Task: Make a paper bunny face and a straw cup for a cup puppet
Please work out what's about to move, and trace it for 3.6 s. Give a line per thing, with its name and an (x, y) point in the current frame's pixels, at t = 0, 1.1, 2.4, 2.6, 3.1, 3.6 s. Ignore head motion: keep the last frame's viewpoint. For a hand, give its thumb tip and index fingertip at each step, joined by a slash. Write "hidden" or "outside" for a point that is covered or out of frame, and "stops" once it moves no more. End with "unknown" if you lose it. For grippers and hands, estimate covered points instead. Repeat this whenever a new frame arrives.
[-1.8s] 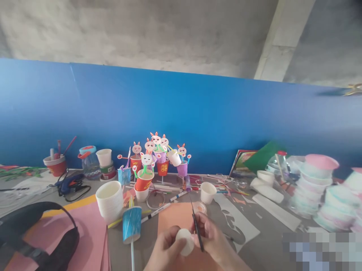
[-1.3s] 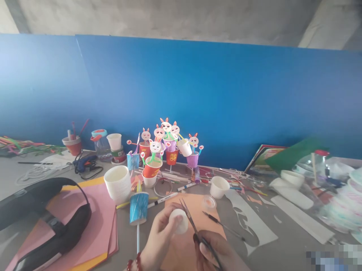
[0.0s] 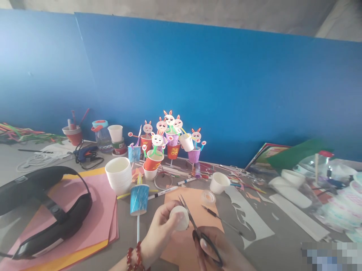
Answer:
white paper circle: (179, 218) (180, 218) (187, 220) (189, 222) (192, 229) (191, 235)
black-handled scissors: (197, 230) (197, 230) (253, 218) (264, 231) stops
left hand: (185, 210)/(182, 220) (185, 209)/(183, 219) (189, 212)/(187, 210) (189, 214)/(185, 214) (191, 218)/(187, 223) (181, 224)/(185, 228)
right hand: (200, 239)/(198, 251) (197, 239)/(201, 251) (255, 225)/(257, 229) (268, 238)/(269, 241) (269, 235)/(268, 231) (266, 235)/(263, 233)

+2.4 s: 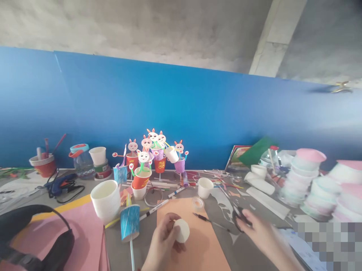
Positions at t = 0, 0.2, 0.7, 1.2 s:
white paper circle: (181, 230) (182, 232) (186, 238) (187, 245)
black-handled scissors: (236, 213) (247, 222) stops
left hand: (181, 222)/(180, 221) (181, 223)/(178, 225) (184, 226)/(181, 234) (175, 237)/(180, 240)
right hand: (238, 219)/(241, 222) (251, 228)/(252, 231) (250, 225)/(250, 222) (248, 225)/(246, 225)

